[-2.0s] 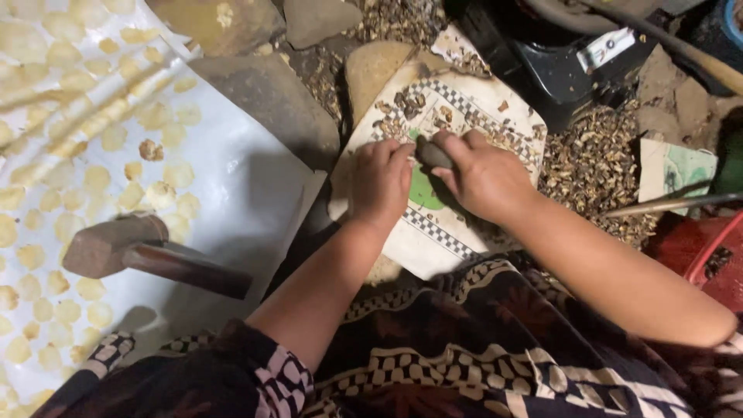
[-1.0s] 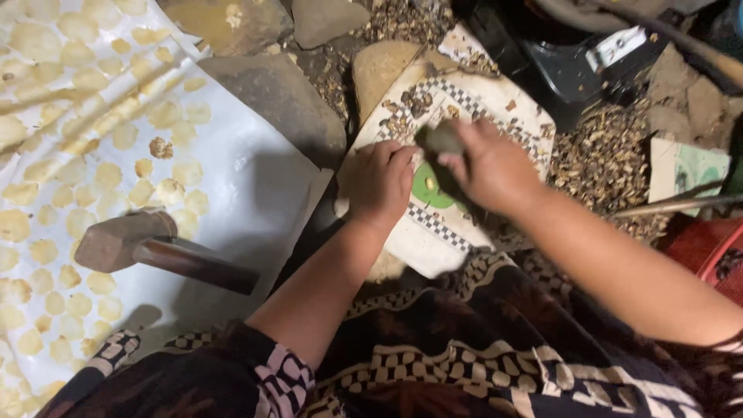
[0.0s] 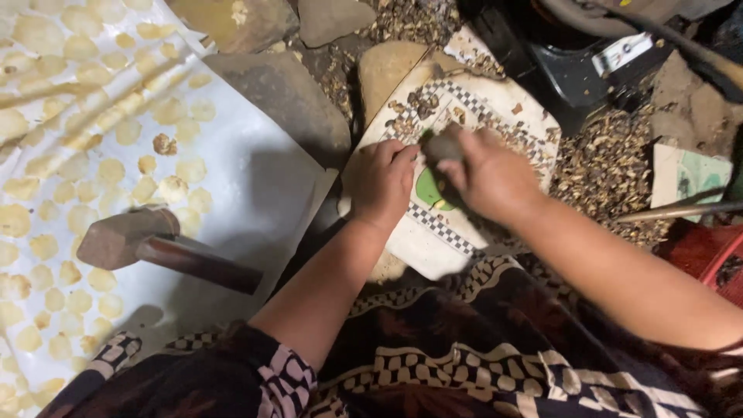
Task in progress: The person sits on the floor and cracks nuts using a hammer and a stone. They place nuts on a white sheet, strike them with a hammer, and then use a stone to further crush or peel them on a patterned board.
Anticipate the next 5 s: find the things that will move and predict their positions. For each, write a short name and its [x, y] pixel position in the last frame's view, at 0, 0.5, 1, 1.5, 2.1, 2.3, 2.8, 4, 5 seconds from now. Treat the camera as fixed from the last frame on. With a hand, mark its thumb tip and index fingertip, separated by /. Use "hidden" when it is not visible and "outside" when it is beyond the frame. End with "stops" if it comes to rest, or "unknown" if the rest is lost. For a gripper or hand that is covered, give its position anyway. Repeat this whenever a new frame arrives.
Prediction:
round grey stone: [442, 147] [450, 162] [449, 133] [448, 156] [443, 132] [432, 140] [495, 124] stops
left hand: [414, 161]/[418, 146] [428, 159]/[428, 145] [408, 156]/[415, 141] [422, 160]/[417, 148] [416, 167]/[412, 145] [424, 175]/[412, 146] [420, 170]/[415, 149] [437, 137]/[437, 165] [430, 133]/[416, 155]
right hand: [442, 165]/[451, 130] [450, 182]/[453, 146] [446, 154]/[454, 124] [451, 179]/[451, 147] [441, 153]/[449, 124] [430, 168]/[435, 136] [465, 174]/[462, 159] [476, 208]/[479, 197] [445, 195]/[445, 185]

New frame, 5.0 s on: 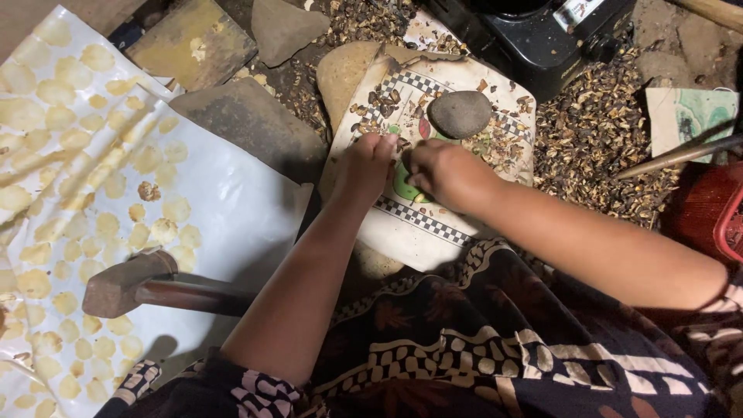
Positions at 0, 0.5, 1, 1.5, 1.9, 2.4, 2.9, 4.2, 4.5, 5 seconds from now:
heavy iron hammer: [128, 282] [128, 282] [128, 282] [297, 191] [194, 222] [251, 158] [223, 126] [214, 115] [213, 135] [234, 182]
handful of pale nut kernels: [419, 195] [401, 171] [400, 169] outside hidden hidden hidden hidden hidden hidden
left hand: [394, 135]/[389, 157] [403, 154]/[407, 166] [406, 156]/[415, 144] outside/[15, 187] [108, 216]/[108, 204] [156, 204]/[159, 199] [173, 189]/[148, 172] [149, 222]/[135, 216] [182, 223]/[174, 217] [137, 240]/[112, 235]
right hand: [419, 192]/[418, 183] [428, 155]/[418, 152] [420, 178]/[418, 159] [257, 244]/[251, 217] [168, 287]/[187, 258] [227, 205]/[242, 166] [215, 167]/[234, 155] [200, 182]/[234, 157] [203, 181]/[227, 165] [209, 229]/[243, 204]

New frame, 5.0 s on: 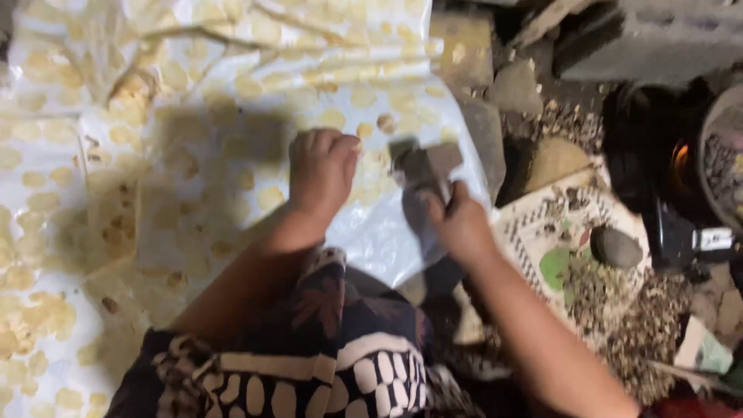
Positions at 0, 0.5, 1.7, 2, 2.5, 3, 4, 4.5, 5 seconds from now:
heavy iron hammer: [427, 164] [487, 140] [521, 138] [497, 166] [529, 109] [474, 132] [556, 128] [457, 148] [494, 136]
left hand: [359, 153]/[355, 136] [420, 159]/[414, 159] [430, 175]/[439, 149] [430, 160]/[435, 140] [398, 149]/[380, 103] [360, 146]/[357, 141] [424, 171]/[438, 147] [345, 151]/[345, 145] [399, 180]/[408, 168]
right hand: [422, 191]/[447, 191] [474, 180]/[488, 181] [502, 172]/[514, 173] [471, 198]/[483, 202] [490, 148]/[512, 155] [451, 166]/[478, 163] [519, 174]/[527, 177] [450, 186]/[469, 193] [475, 180]/[483, 191]

